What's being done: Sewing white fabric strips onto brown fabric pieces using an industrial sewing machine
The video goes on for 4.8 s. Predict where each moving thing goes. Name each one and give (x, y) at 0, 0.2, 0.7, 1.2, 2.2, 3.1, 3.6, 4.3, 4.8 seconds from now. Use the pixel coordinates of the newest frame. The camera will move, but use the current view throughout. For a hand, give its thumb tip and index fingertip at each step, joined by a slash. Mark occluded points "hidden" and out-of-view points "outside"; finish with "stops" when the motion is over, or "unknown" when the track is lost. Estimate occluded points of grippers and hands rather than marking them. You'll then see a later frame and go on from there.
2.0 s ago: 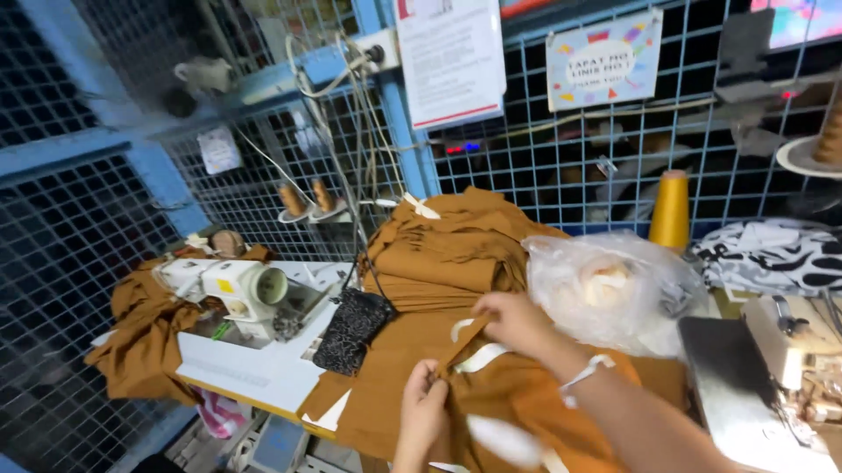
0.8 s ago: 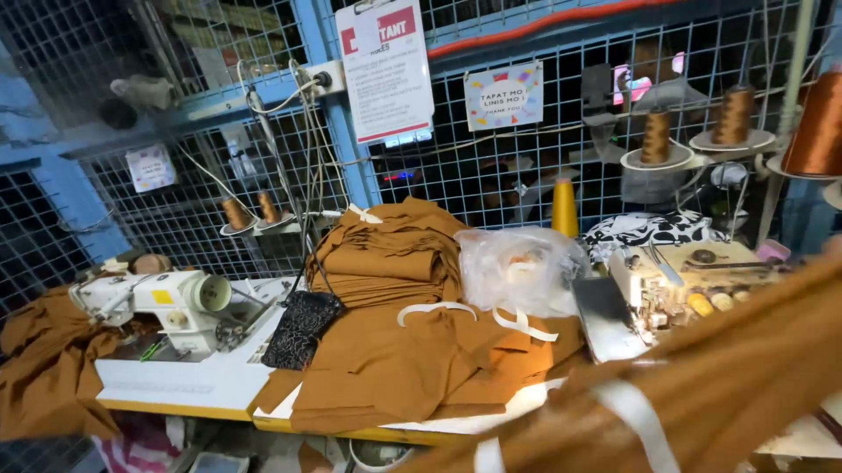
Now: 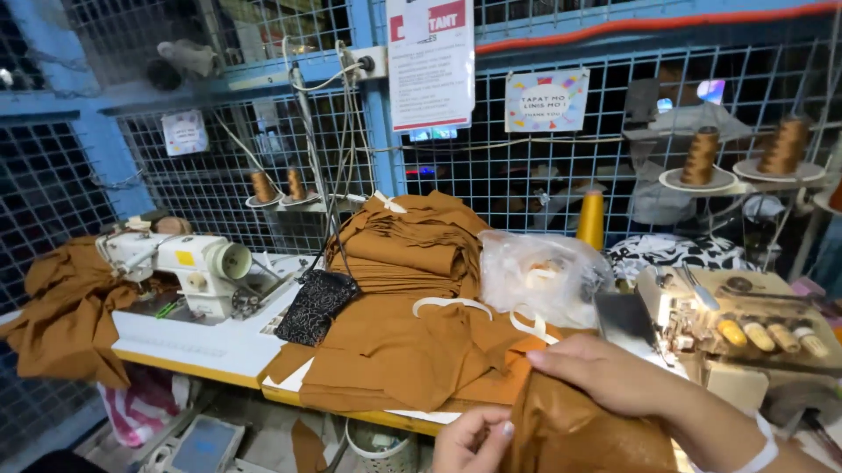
brown fabric piece with white strips: (585, 434) (577, 435) (560, 437) (522, 423) (529, 395) (567, 398) (555, 398) (500, 397) (538, 386)
left hand: (511, 432)/(511, 410) (499, 420)/(506, 433) (493, 429)/(493, 462) (469, 429)/(483, 430) (457, 376)/(433, 335) outside outside (453, 420)/(454, 409) (489, 433)/(477, 419)
right hand: (528, 357)/(551, 398) (547, 371)/(567, 397) (557, 386)/(583, 413) (545, 408)/(510, 379) (526, 284)/(499, 275) unknown

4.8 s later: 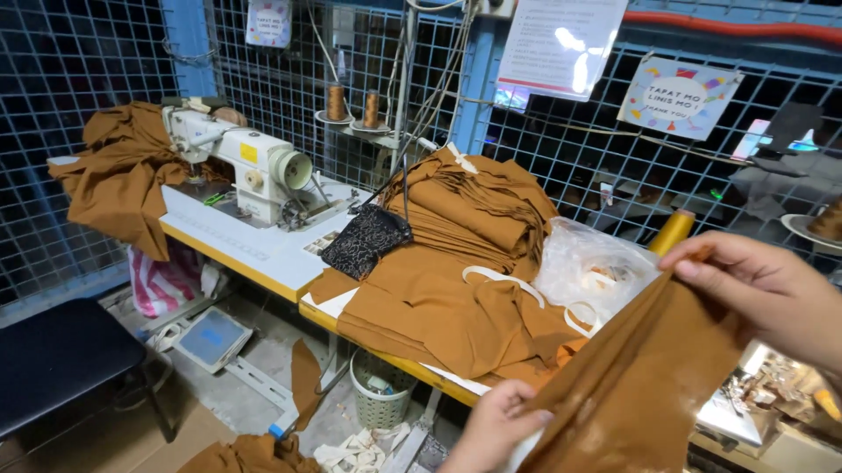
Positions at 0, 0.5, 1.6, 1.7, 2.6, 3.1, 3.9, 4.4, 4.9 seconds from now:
brown fabric piece with white strips: (631, 388) (637, 399) (742, 466) outside (532, 243) (475, 271) (508, 275) (479, 298) (526, 319)
left hand: (547, 415)/(536, 397) (511, 404)/(507, 390) unknown
right hand: (683, 269)/(658, 272) (746, 298)/(719, 300) outside/(823, 382) outside (543, 221)/(559, 204) (580, 229)/(572, 219) (599, 192)/(588, 192) (558, 332)/(550, 326) (591, 416)/(582, 412)

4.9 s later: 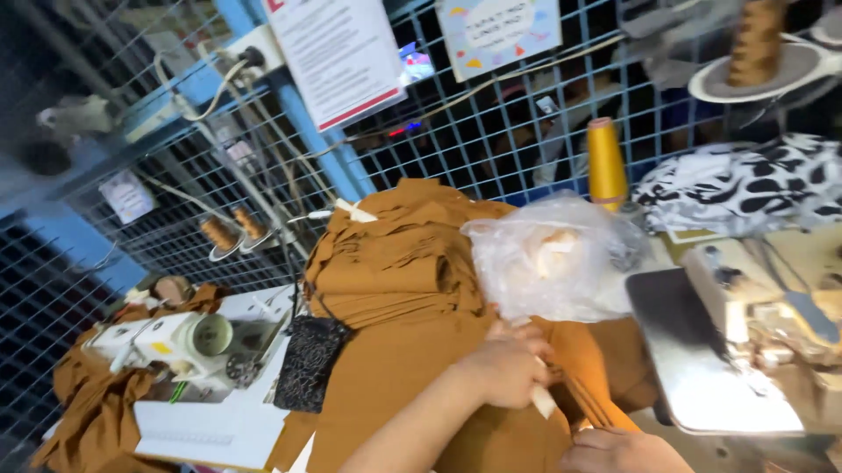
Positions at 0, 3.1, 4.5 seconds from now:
brown fabric piece with white strips: (460, 394) outside (416, 377)
left hand: (529, 390)/(545, 396) outside (407, 315)/(403, 323)
right hand: outside outside (465, 400)/(453, 370)

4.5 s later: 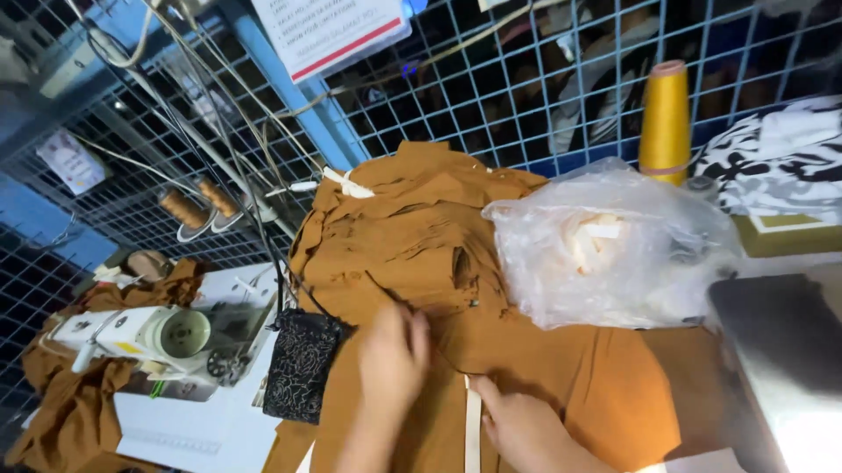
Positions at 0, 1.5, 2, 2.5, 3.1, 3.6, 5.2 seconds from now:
brown fabric piece with white strips: (434, 407) outside stops
brown fabric piece with white strips: hidden hidden hidden hidden outside outside (340, 463)
left hand: (418, 319)/(412, 326) outside/(508, 460) unknown
right hand: (490, 418)/(474, 380) outside/(692, 453) unknown

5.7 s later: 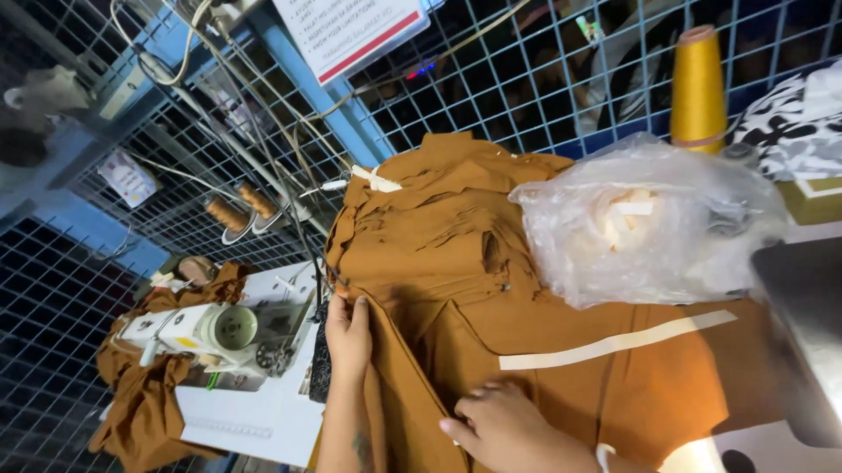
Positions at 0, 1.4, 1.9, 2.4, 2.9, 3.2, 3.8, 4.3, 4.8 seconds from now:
brown fabric piece with white strips: (460, 355) (460, 355) (460, 355) (460, 355) (460, 355) (460, 355) (489, 420) (488, 422) (479, 427)
brown fabric piece with white strips: (401, 401) (432, 424) (455, 398) (457, 400) (462, 400) (462, 404) (451, 444) (454, 463) (445, 470)
left hand: (359, 299)/(360, 300) (466, 401)/(466, 404) (495, 349)/(491, 350) (494, 355)/(497, 351) (492, 356)/(500, 347) (492, 361)/(492, 353) (464, 370)/(470, 366) (468, 363)/(479, 361) (454, 365)/(467, 362)
right hand: (445, 425)/(475, 426) (494, 422)/(507, 429) (527, 358)/(539, 370) (529, 360)/(538, 365) (535, 361)/(537, 361) (531, 355)/(536, 350) (573, 364)/(584, 375) (525, 444)/(525, 452) (496, 436)/(510, 440)

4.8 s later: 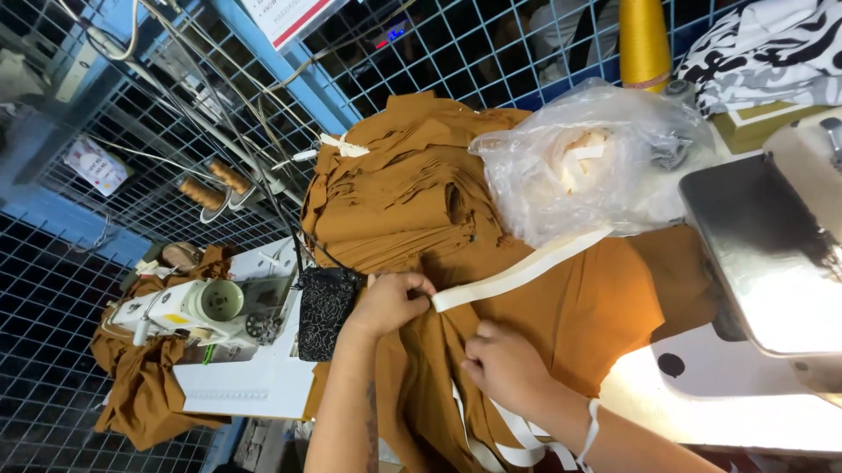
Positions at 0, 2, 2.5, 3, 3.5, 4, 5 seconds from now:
brown fabric piece with white strips: (460, 368) (534, 299) (551, 339) (542, 337) (545, 338) stops
brown fabric piece with white strips: (421, 394) (506, 313) (502, 374) (493, 378) (496, 388) (511, 384) (527, 387)
left hand: (424, 302)/(435, 299) (484, 267)/(489, 248) (464, 263)/(471, 243) (455, 271)/(458, 270) (455, 277)/(462, 273) (471, 291)/(479, 293) (502, 292)/(508, 280)
right hand: (467, 363)/(479, 365) (526, 324)/(526, 330) (589, 425)/(589, 429) (554, 398)/(552, 390) (526, 388)/(552, 392) (574, 360)/(580, 351) (584, 388)/(593, 380)

